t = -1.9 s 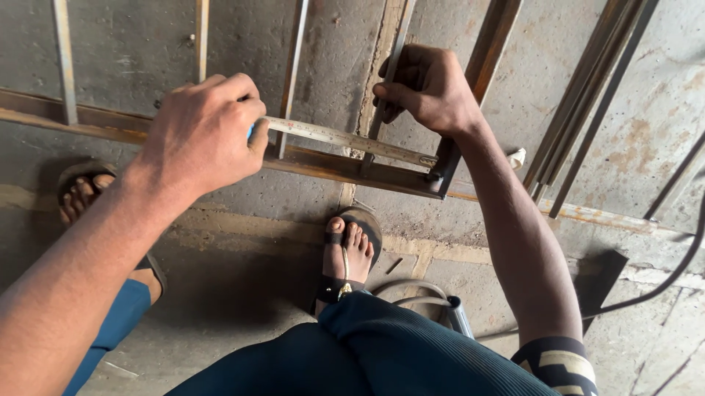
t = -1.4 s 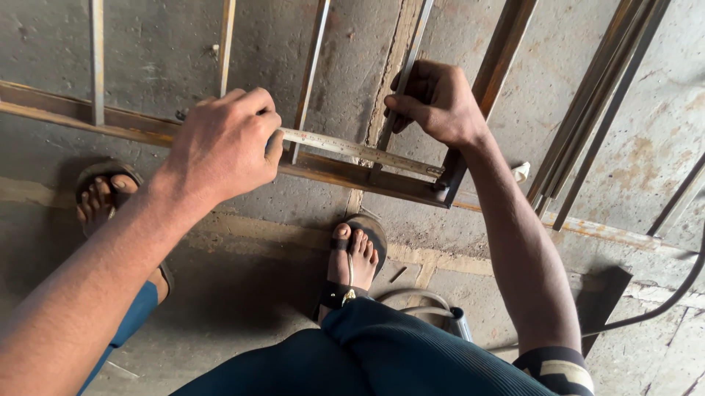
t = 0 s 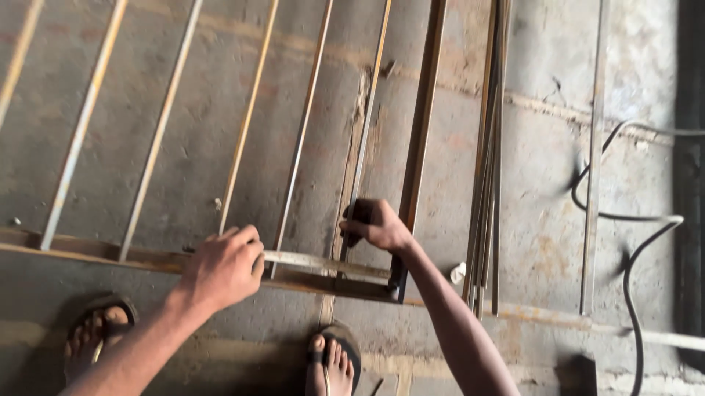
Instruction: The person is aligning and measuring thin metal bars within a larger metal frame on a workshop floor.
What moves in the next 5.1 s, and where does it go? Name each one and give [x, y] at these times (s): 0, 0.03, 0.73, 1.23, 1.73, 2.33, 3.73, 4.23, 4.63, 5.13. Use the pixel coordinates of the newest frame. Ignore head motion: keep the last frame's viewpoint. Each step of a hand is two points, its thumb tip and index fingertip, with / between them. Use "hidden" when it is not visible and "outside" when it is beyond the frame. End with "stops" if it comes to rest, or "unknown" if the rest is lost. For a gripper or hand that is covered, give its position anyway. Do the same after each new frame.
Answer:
blue tape measure: [284, 259] [284, 258] [287, 255] [286, 256] [278, 270] [266, 260] [285, 259] [323, 270] [408, 286] [485, 291]
thin square metal bar: [366, 132] [366, 129] [368, 128] [366, 128] [362, 112] [370, 120] [359, 214] [341, 204] [341, 204] [347, 231]
left hand: [261, 255]/[255, 257] [261, 256]/[255, 258] [263, 254]/[258, 255] [264, 255]/[259, 256] [267, 265]/[264, 263] [253, 262]/[250, 261] [267, 260]/[265, 255] [311, 257]/[313, 260] [355, 326]/[352, 323] [341, 281]/[341, 263]
right hand: [342, 223]/[346, 224] [342, 224]/[346, 224] [344, 223]/[349, 225] [344, 224]/[348, 224] [341, 222]/[343, 222] [352, 222]/[352, 222] [349, 219]/[356, 219] [318, 300]/[332, 249] [414, 299]/[407, 288] [506, 301]/[483, 290]

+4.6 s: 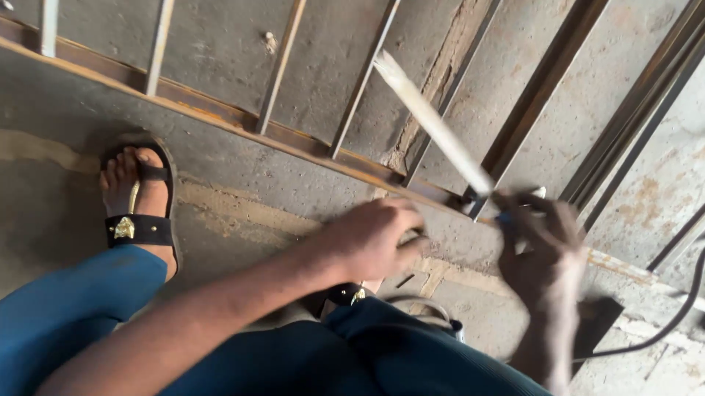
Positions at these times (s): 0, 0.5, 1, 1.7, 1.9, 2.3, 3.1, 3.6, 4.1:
blue tape measure: [498, 200] [575, 227] [558, 232] [504, 190] [500, 198] [499, 202] stops
thin square metal bar: [453, 91] [456, 107] [459, 116] [473, 107] stops
thin square metal bar: [365, 79] [365, 79] [365, 79] [380, 87] [381, 84] [379, 87] stops
left hand: [426, 231]/[419, 226] [411, 172]/[414, 149] [408, 175]/[408, 156] [356, 100]/[354, 83] [365, 116]/[355, 107] [369, 124]/[356, 113] [370, 122]/[360, 116] stops
right hand: [498, 217]/[497, 202] [596, 243]/[576, 225] [578, 254]/[556, 225] [533, 219]/[508, 189] [526, 226]/[501, 194] [523, 229]/[498, 198] [517, 227]/[498, 199] stops

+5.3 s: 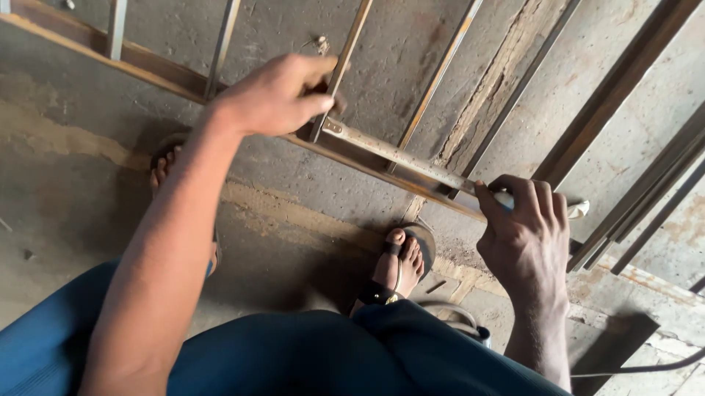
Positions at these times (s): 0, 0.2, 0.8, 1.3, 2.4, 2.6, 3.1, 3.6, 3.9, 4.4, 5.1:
blue tape measure: [476, 189] [477, 187] [479, 192] [490, 193] [414, 170] [413, 174] [417, 169] stops
thin square metal bar: [340, 68] [340, 70] [347, 71] outside stops
thin square metal bar: [221, 48] [221, 48] [221, 48] [221, 48] outside outside outside outside outside outside outside
left hand: [327, 102]/[331, 85] [317, 127]/[330, 86] [322, 132]/[335, 95] [310, 119]/[321, 89] [248, 84]/[253, 79] [253, 87]/[258, 81] [264, 91]/[266, 90] [264, 91]/[263, 87] [267, 87]/[261, 87] [268, 89]/[261, 90] [266, 87]/[262, 84]
right hand: [501, 214]/[476, 185] [500, 217]/[476, 184] [499, 216]/[478, 186] [497, 212]/[485, 197] [439, 203]/[411, 166] [435, 206]/[411, 166] [439, 202]/[414, 163] [437, 203]/[412, 163] [435, 195]/[411, 162] stops

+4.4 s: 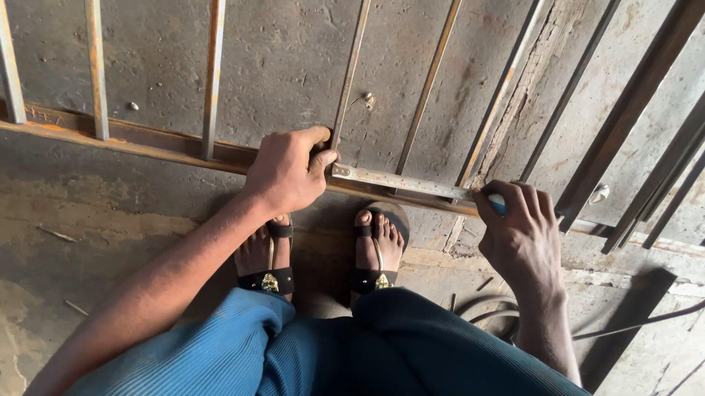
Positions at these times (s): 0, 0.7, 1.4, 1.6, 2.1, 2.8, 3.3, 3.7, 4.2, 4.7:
blue tape measure: [474, 197] [473, 197] [376, 171] [378, 172] [381, 177] [390, 173] [391, 170] [401, 162] [368, 159] [356, 166]
thin square metal bar: [348, 82] [340, 82] [189, 11] stops
thin square metal bar: [214, 79] [214, 79] [159, 65] [162, 43] outside [214, 44] [217, 52] [270, 22] stops
thin square metal bar: [97, 70] [97, 70] [97, 70] [97, 70] [97, 70] [97, 70] [97, 70] [97, 70] [186, 33] [173, 10]
left hand: [334, 152]/[325, 152] [332, 151]/[326, 146] [208, 108]/[220, 100] [215, 105]/[201, 84] [225, 105]/[212, 97] [223, 119]/[227, 98] [225, 120]/[227, 99] [120, 53]/[109, 19] [180, 76]/[163, 60] [174, 76]/[170, 83]
right hand: [496, 219]/[474, 193] [496, 220]/[472, 195] [399, 191]/[372, 167] [402, 191]/[375, 167] [414, 200]/[382, 169] [417, 197]/[389, 167] [415, 192]/[389, 165] [415, 185]/[393, 160] [394, 185]/[366, 154] [379, 192]/[353, 161]

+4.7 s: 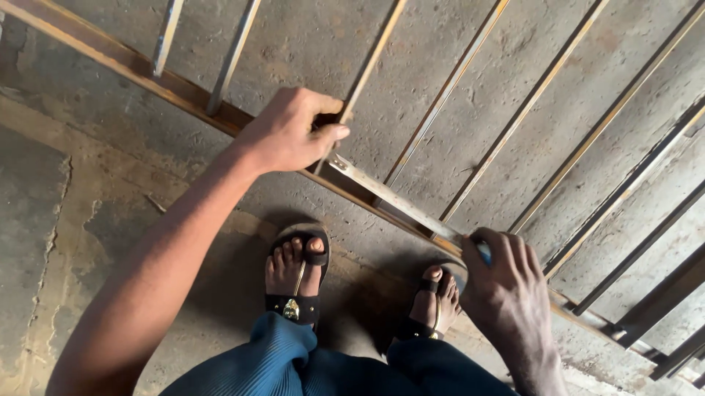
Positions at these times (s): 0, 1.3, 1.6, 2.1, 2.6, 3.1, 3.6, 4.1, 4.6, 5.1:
blue tape measure: [465, 242] [455, 252] [457, 257] [460, 242] [465, 242] [465, 243] [480, 241] [466, 270] [472, 283] [499, 356]
thin square metal bar: [359, 85] [373, 11] [367, 62] [360, 105] [357, 109] [355, 112] [426, 53] stops
thin square metal bar: [167, 38] [167, 38] [167, 38] [167, 38] [167, 38] [167, 38] [167, 38] [167, 38] [94, 11] hidden
left hand: [346, 132]/[337, 134] [319, 137]/[310, 119] [336, 148]/[311, 140] [342, 144]/[341, 131] [345, 139]/[340, 130] [343, 137]/[341, 123] [209, 144]/[205, 128] [70, 237]/[62, 217] [198, 135]/[183, 131] [232, 114]/[238, 77]
right hand: [478, 269]/[465, 238] [455, 288]/[459, 251] [468, 286]/[459, 254] [474, 275]/[461, 238] [476, 268]/[465, 238] [472, 263]/[463, 237] [478, 254]/[482, 235] [465, 285]/[471, 268] [469, 303]/[475, 285] [493, 370]/[505, 357]

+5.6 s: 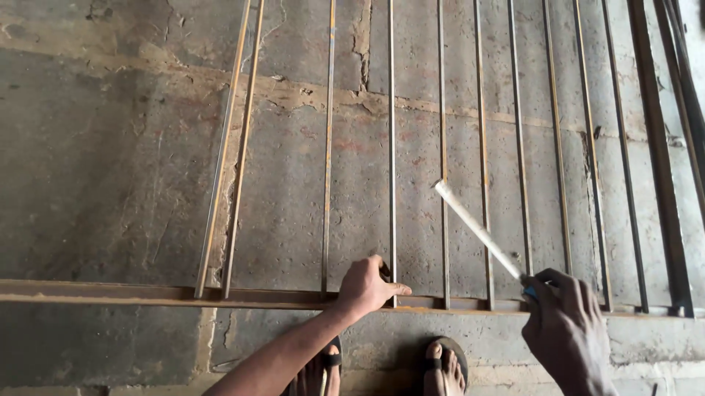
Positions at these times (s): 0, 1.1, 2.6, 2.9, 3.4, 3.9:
blue tape measure: [524, 282] [521, 298] [530, 300] [535, 303] [538, 307] [532, 320]
thin square metal bar: [392, 152] [389, 233] [491, 139] [487, 141] [502, 151] [398, 128]
left hand: [406, 290]/[381, 275] [393, 272]/[392, 265] [495, 171]/[502, 170] [495, 175]/[498, 172] [510, 196]/[509, 200] [398, 243]/[411, 240]
right hand: [532, 297]/[531, 278] [544, 312]/[522, 293] [545, 314]/[539, 297] [545, 316]/[541, 300] [545, 320]/[540, 305] [535, 327]/[532, 315]

